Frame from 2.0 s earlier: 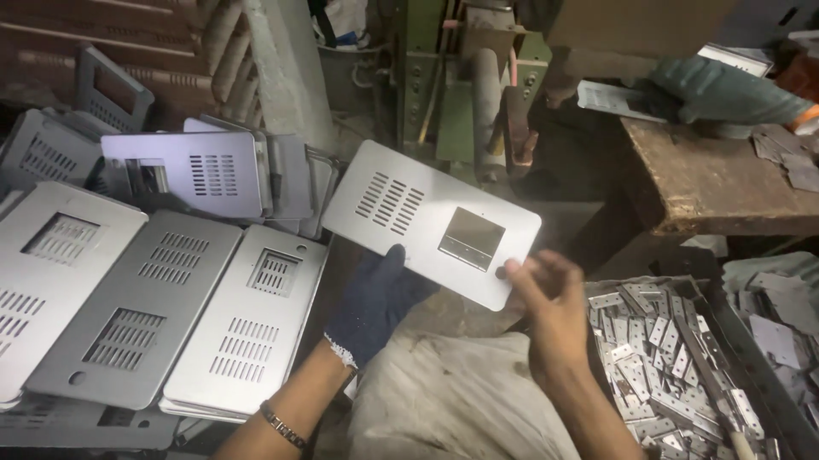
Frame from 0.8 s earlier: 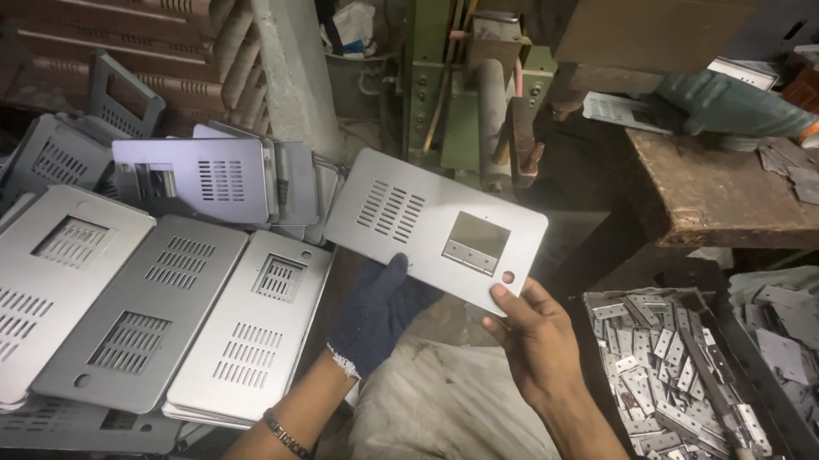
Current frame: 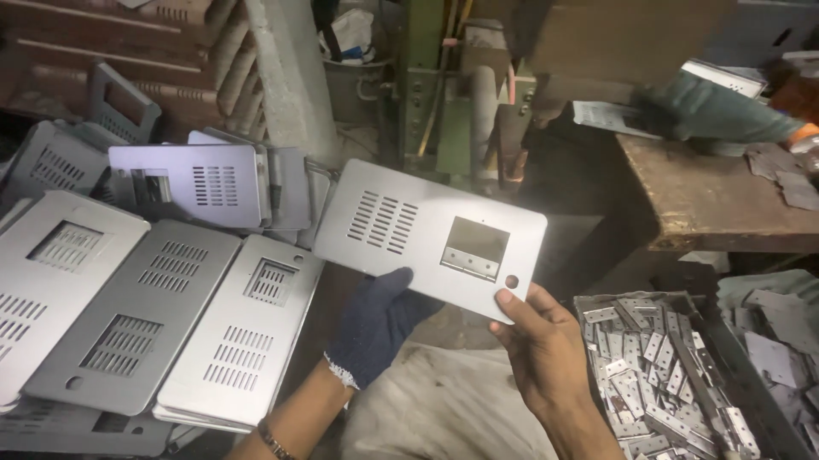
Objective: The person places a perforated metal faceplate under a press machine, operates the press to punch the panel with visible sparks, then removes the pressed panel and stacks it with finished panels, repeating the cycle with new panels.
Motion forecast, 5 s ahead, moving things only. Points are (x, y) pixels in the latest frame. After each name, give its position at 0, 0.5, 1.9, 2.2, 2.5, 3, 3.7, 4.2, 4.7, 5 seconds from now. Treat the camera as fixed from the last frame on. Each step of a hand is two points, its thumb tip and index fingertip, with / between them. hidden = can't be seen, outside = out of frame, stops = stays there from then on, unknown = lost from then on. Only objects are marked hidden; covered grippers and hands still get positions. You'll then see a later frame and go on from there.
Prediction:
vented metal faceplate with hinge: (430, 240) (456, 229) (472, 132) (468, 132) (471, 131) (486, 130) (481, 140) (454, 126) (454, 129) (449, 131)
small metal hinge: (470, 264) (508, 252) (519, 140) (518, 155) (529, 145) (536, 138) (537, 149) (503, 134) (502, 135) (494, 140)
left hand: (402, 272)/(418, 247) (438, 264)/(436, 241) (465, 144)/(460, 141) (463, 144)/(456, 140) (440, 141)/(439, 135) (437, 144)/(434, 137) (439, 150)/(436, 141) (404, 141)/(403, 130) stops
right hand: (506, 294)/(500, 282) (549, 282)/(547, 270) (564, 155)/(559, 155) (563, 156)/(556, 157) (568, 155)/(562, 157) (582, 157)/(579, 158) (589, 162)/(584, 162) (555, 154)/(550, 155) (556, 152)/(548, 154) (553, 155)/(543, 157)

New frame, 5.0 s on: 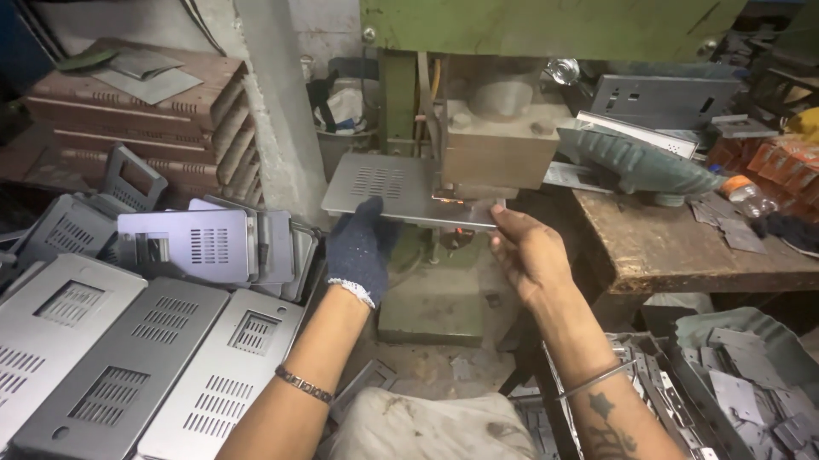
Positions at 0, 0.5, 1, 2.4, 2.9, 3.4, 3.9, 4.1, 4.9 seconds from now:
vented metal faceplate with hinge: (413, 192) (421, 210) (465, 330) (501, 316) (505, 323) (498, 331) (502, 330) (500, 322) (518, 293)
small metal hinge: (452, 198) (455, 217) (434, 361) (460, 304) (465, 311) (461, 316) (464, 317) (459, 311) (473, 291)
small square metal door flap: hidden hidden hidden hidden hidden hidden hidden (744, 359) (480, 319)
left hand: (374, 202)/(373, 194) (382, 222)/(377, 203) (436, 295)/(441, 275) (438, 340)/(446, 329) (445, 345)/(457, 334) (438, 351)/(450, 340) (445, 351)/(456, 342) (441, 346)/(452, 334) (454, 330)/(469, 320)
right hand: (502, 210)/(496, 212) (540, 233)/(512, 241) (505, 310)/(493, 298) (718, 407)/(753, 407) (709, 401)/(741, 410) (706, 389)/(720, 389) (696, 387)/(714, 390) (727, 364)/(736, 372) (495, 314)/(510, 297)

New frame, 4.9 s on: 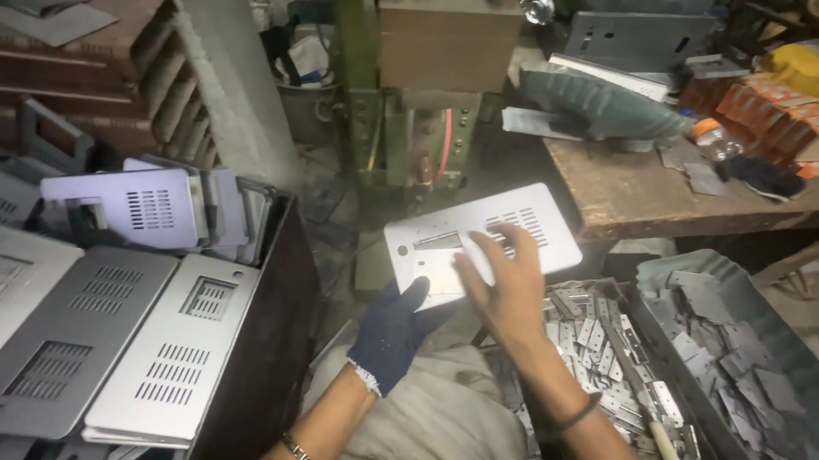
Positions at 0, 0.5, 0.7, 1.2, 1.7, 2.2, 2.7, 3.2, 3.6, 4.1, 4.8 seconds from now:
vented metal faceplate with hinge: (481, 240) (470, 286) (474, 310) (464, 315) (470, 291) (478, 279) (478, 277) (476, 276) (474, 277) (496, 245) (462, 167)
small metal hinge: (436, 241) (419, 293) (420, 314) (412, 312) (417, 289) (428, 280) (428, 279) (427, 277) (426, 279) (444, 243) (424, 164)
small square metal door flap: (442, 268) (428, 313) (427, 335) (419, 338) (425, 316) (438, 307) (439, 306) (436, 305) (436, 306) (458, 275) (444, 183)
left hand: (417, 281)/(433, 270) (409, 333)/(420, 322) (412, 355)/(424, 345) (375, 334)/(387, 319) (383, 301)/(396, 296) (398, 296)/(406, 291) (400, 295)/(408, 293) (397, 297)/(403, 291) (396, 297)/(403, 292) (413, 261)/(414, 267) (403, 180)/(400, 172)
right hand: (457, 262)/(472, 245) (461, 336)/(465, 328) (454, 340)/(457, 322) (449, 347)/(457, 319) (460, 320)/(465, 294) (473, 308)/(475, 283) (474, 304)/(475, 282) (471, 305)/(473, 282) (470, 304)/(474, 282) (495, 274)/(493, 252) (478, 170)/(476, 171)

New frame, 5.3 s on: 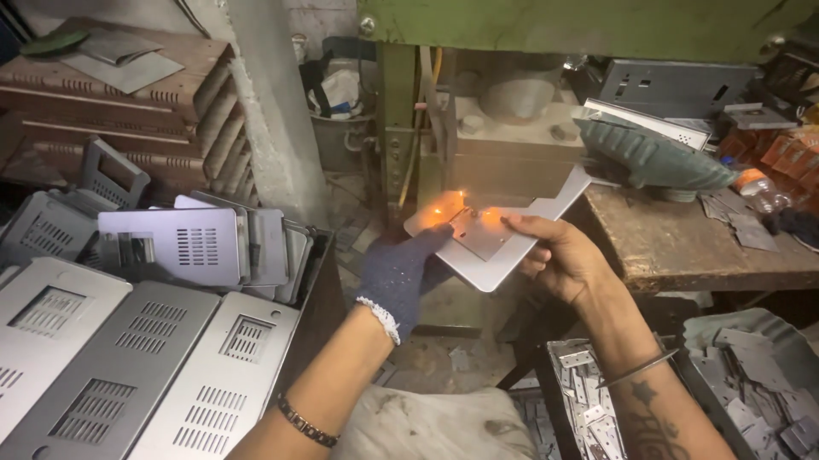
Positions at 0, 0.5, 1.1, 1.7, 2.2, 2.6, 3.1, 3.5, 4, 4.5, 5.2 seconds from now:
vented metal faceplate with hinge: (505, 220) (507, 214) (511, 218) (512, 209) (526, 209) (519, 208) (498, 213) (500, 220) (521, 237) (549, 278) (542, 305)
small metal hinge: (459, 215) (469, 208) (464, 215) (466, 206) (468, 211) (461, 211) (454, 212) (452, 220) (462, 240) (488, 279) (480, 297)
small square metal door flap: (481, 234) (488, 228) (490, 230) (488, 223) (500, 220) (493, 221) (474, 229) (472, 236) (481, 265) (500, 308) (467, 267)
left hand: (441, 229)/(438, 219) (446, 227)/(443, 215) (448, 223)/(445, 211) (426, 216)/(423, 204) (437, 208)/(437, 199) (430, 211)/(428, 202) (410, 223)/(409, 213) (409, 229)/(406, 220) (415, 248)/(417, 235) (493, 349)/(455, 261) (439, 271)/(437, 266)
right hand: (515, 220)/(506, 220) (523, 215)/(515, 218) (523, 213)/(523, 215) (525, 211)/(520, 213) (535, 204)/(535, 207) (527, 206)/(523, 210) (511, 219)/(505, 219) (508, 225)/(492, 222) (523, 258)/(515, 237) (565, 295)/(545, 288) (561, 317)/(540, 307)

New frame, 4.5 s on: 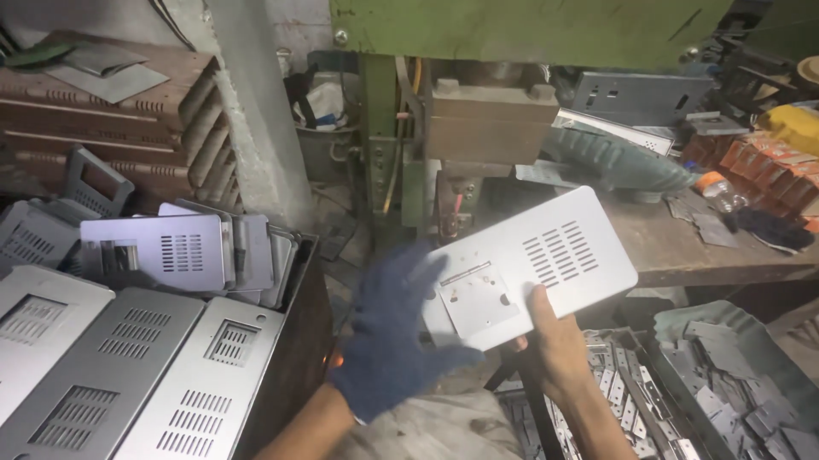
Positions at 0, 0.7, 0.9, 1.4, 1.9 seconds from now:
vented metal faceplate with hinge: (522, 271) (514, 295) (513, 299) (516, 296) (523, 283)
small metal hinge: (465, 273) (456, 290) (458, 293) (467, 287) (470, 275)
small square metal door flap: (477, 302) (443, 262) (445, 265) (450, 280) (478, 303)
left hand: (466, 336)/(428, 254) (415, 265)/(414, 261) (414, 267)/(415, 264) (440, 307)/(436, 296) (459, 321)/(441, 295)
right hand: (537, 286)/(519, 281) (534, 307)/(515, 299) (533, 309)/(513, 300) (532, 305)/(514, 295) (542, 300)/(516, 300)

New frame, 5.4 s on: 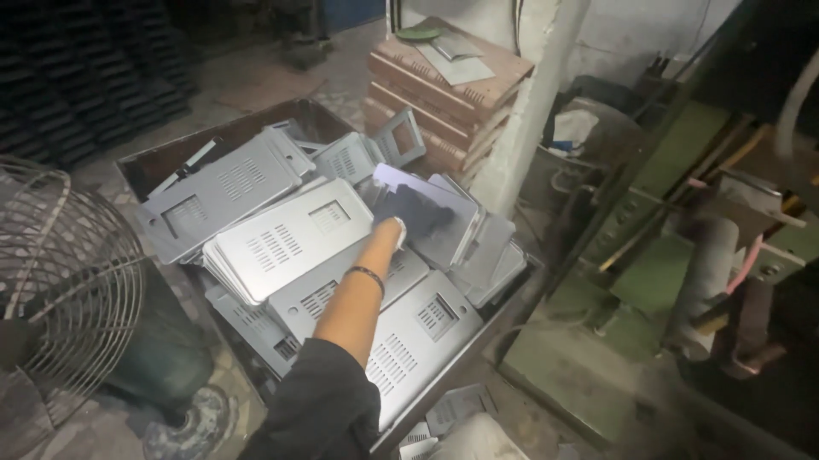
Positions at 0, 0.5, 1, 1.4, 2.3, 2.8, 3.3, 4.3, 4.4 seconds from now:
vented metal faceplate: (426, 217) (430, 173) (614, 327) outside outside outside (742, 444) stops
small metal hinge: hidden hidden outside (751, 448) outside outside (720, 456) outside outside
left hand: (451, 216)/(433, 206) (439, 149)/(414, 137) (586, 258)/(585, 262) (645, 343)/(682, 372) (637, 426)/(662, 427) (619, 433)/(643, 421) outside/(662, 452) (634, 443)/(646, 429) (632, 441)/(645, 428)

